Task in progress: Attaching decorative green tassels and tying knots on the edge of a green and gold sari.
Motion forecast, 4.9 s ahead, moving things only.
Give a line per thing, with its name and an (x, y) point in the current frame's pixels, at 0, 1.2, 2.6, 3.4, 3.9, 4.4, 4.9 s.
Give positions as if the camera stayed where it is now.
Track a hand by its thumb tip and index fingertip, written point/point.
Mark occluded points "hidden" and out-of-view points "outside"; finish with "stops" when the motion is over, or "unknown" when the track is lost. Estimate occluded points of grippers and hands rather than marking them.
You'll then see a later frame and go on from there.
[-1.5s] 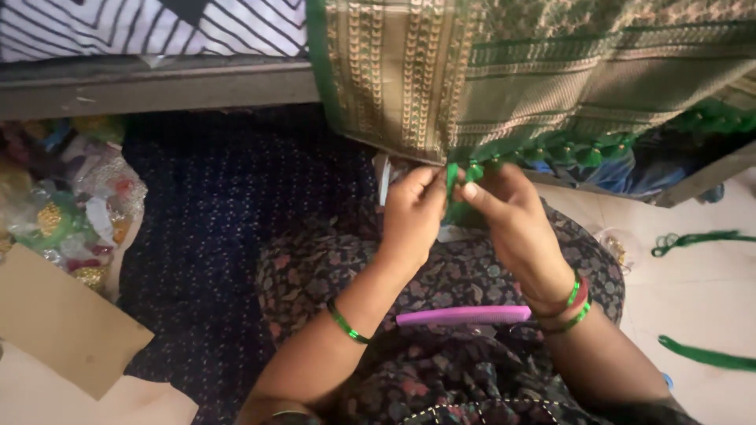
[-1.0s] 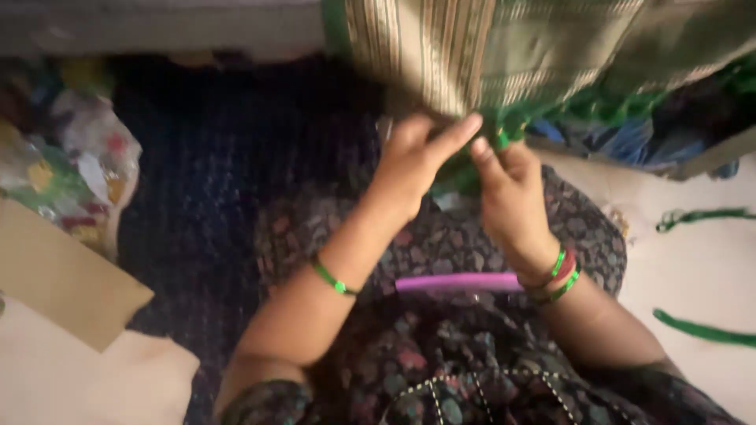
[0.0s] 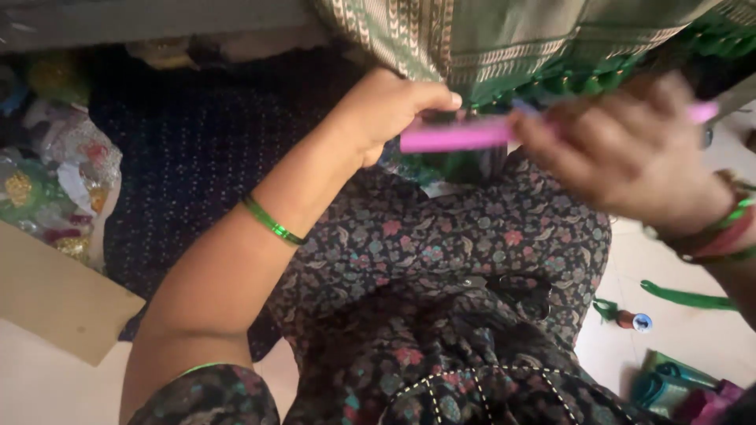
pink comb: (549, 128) (563, 103) (426, 258) stops
green and gold sari: (520, 45) (536, 13) outside outside outside outside outside
bunch of green tassel thread: (442, 118) hidden (444, 122) (464, 140) (450, 146) hidden hidden
left hand: (452, 98)/(456, 103) (456, 93)/(460, 115) (458, 123)/(441, 107) (454, 120)/(461, 121) (454, 120)/(454, 136) (451, 116)/(462, 128) (446, 115)/(460, 122)
right hand: (532, 136)/(512, 115) (547, 114)/(538, 97) (469, 104)/(457, 120) outside (641, 50)/(638, 80) (541, 196)/(524, 196) (638, 131)/(627, 128)

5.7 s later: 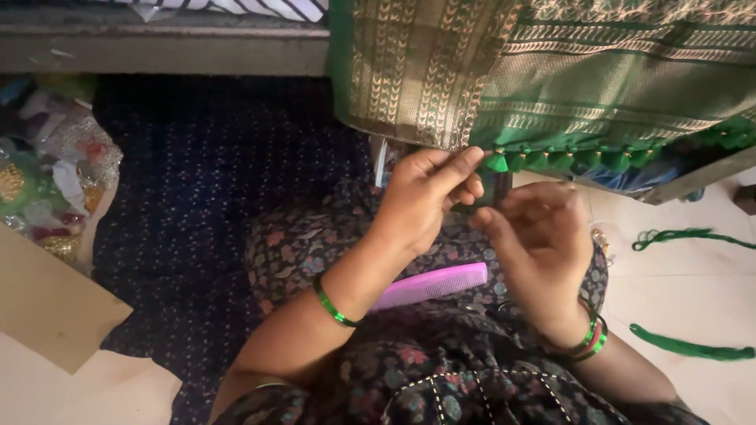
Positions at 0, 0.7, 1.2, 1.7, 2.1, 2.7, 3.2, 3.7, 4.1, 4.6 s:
green and gold sari: (532, 71) (535, 65) (543, 62) (543, 70) (549, 56) (547, 42) (541, 50) (557, 38) stops
left hand: (469, 154)/(480, 164) (470, 153)/(461, 163) (475, 151)/(483, 160) (470, 170)/(454, 172) (472, 179)/(456, 182) (455, 175)/(459, 156) (453, 168)/(456, 163) (455, 168)/(451, 162) (453, 166)/(458, 166) (454, 167)/(450, 165)
right hand: (490, 216)/(521, 193) (540, 207)/(548, 170) (454, 234)/(477, 169) (509, 226)/(500, 220) (497, 153)/(485, 150) (466, 133)/(462, 132) (491, 162)/(492, 153) (453, 152)/(443, 143) (463, 156)/(469, 142) (502, 165)/(464, 157)

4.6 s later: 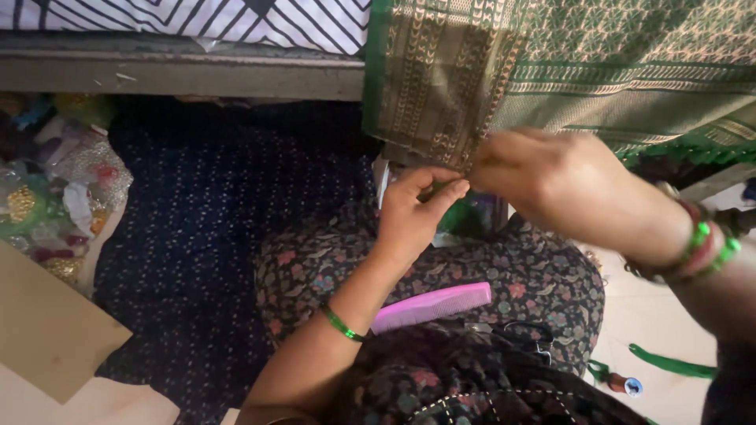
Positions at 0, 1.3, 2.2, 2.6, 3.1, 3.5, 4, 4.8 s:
green and gold sari: (555, 71) (557, 73) (530, 79) stops
bunch of green tassel thread: (449, 210) (456, 194) (443, 201) hidden hidden hidden (445, 190) (450, 204)
sewing needle: hidden hidden (506, 171) hidden hidden hidden hidden (472, 181)
left hand: (463, 186)/(459, 183) (481, 191)/(469, 181) (469, 191)/(470, 181) (469, 191)/(463, 190) (466, 194)/(465, 194) (452, 209)/(458, 204) (450, 200)/(482, 175) (455, 182)/(445, 183)
right hand: (515, 183)/(479, 177) (489, 173)/(483, 173) (494, 201)/(488, 189) (487, 187)/(488, 166) (493, 183)/(490, 171) (487, 163)/(489, 163) (478, 200)/(476, 194) (516, 197)/(493, 183)

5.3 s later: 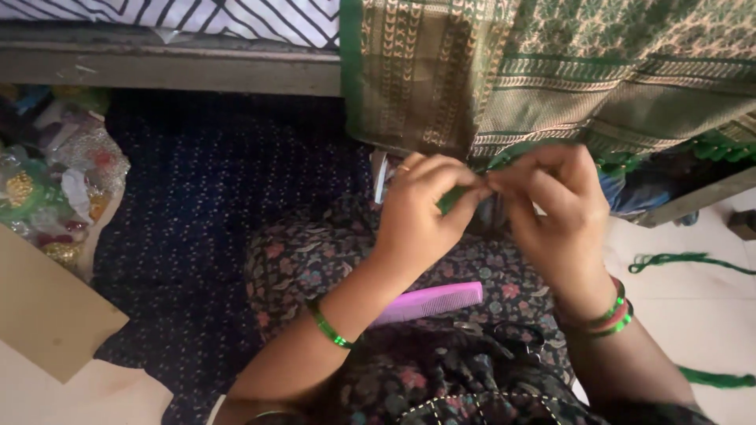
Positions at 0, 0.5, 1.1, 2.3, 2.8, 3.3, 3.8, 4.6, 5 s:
black-handled scissors: (499, 331) (499, 331) (499, 331) (501, 357) (552, 295) (527, 251) (601, 243) (583, 221) (548, 196)
green and gold sari: (537, 73) (539, 72) (555, 69) (542, 69) (540, 85) (536, 75) (560, 71) (554, 75) (551, 74)
bunch of green tassel thread: (450, 201) (442, 204) (462, 209) hidden hidden (439, 160) (469, 182) (453, 189) (448, 194)
sewing needle: hidden hidden (499, 189) hidden (456, 149) (437, 155) hidden hidden hidden
left hand: (481, 187)/(474, 183) (462, 183)/(453, 182) (474, 188)/(463, 186) (454, 148)/(450, 155) (443, 155)/(437, 158) (425, 157)/(424, 157) (473, 152)/(481, 151) (464, 161)/(472, 165) (457, 165)/(465, 166)
right hand: (508, 182)/(504, 171) (483, 185)/(470, 169) (514, 191)/(520, 188) (540, 400)/(529, 380) (555, 357)/(563, 356) (537, 306)/(553, 306) (611, 299)/(630, 283) (597, 285)/(636, 256) (569, 253)/(611, 228)

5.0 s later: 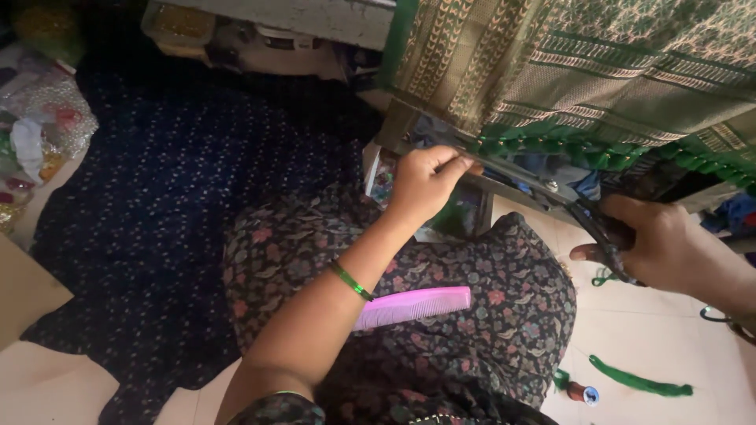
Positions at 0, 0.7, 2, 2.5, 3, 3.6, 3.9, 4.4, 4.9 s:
black-handled scissors: (560, 196) (484, 341) (490, 329) stops
green and gold sari: (567, 73) (546, 70) (554, 56) (550, 90) (553, 104) (556, 94) stops
left hand: (468, 159)/(475, 162) (395, 253)/(404, 255) (470, 169)/(468, 144) (470, 182)/(465, 213) (490, 215)/(498, 201) (501, 187)/(507, 199) (513, 175)/(512, 148) (494, 197)/(494, 228) (484, 189)/(482, 209)
right hand: (573, 253)/(613, 230) (541, 367)/(522, 345) (508, 179)/(503, 175) (510, 200)/(507, 202) (503, 213)/(496, 215) (497, 216)/(491, 210) (493, 220)/(489, 212) (504, 215)/(499, 196) (517, 229)/(514, 231)

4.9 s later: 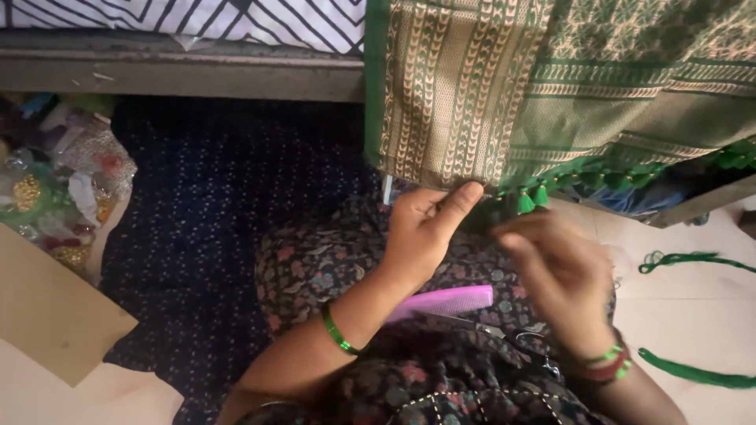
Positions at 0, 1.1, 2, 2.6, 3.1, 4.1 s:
pink comb: (439, 302) (439, 302) (439, 302) (439, 302) (439, 302) (423, 303)
green and gold sari: (549, 92) (562, 78) (568, 74) (565, 81) (553, 91) (528, 147)
bunch of green tassel thread: hidden (479, 209) (487, 194) (526, 171) (469, 209) (455, 189)
left hand: (473, 193)/(475, 213) (479, 181)/(496, 195) (472, 191)/(459, 219) (481, 185)/(496, 194) (465, 197)/(484, 204) (470, 178)/(470, 175)
right hand: (507, 232)/(505, 233) (536, 164)/(541, 162) (551, 155)/(560, 158) (650, 107)/(671, 111) (521, 275)/(490, 248) (443, 289)/(436, 278)

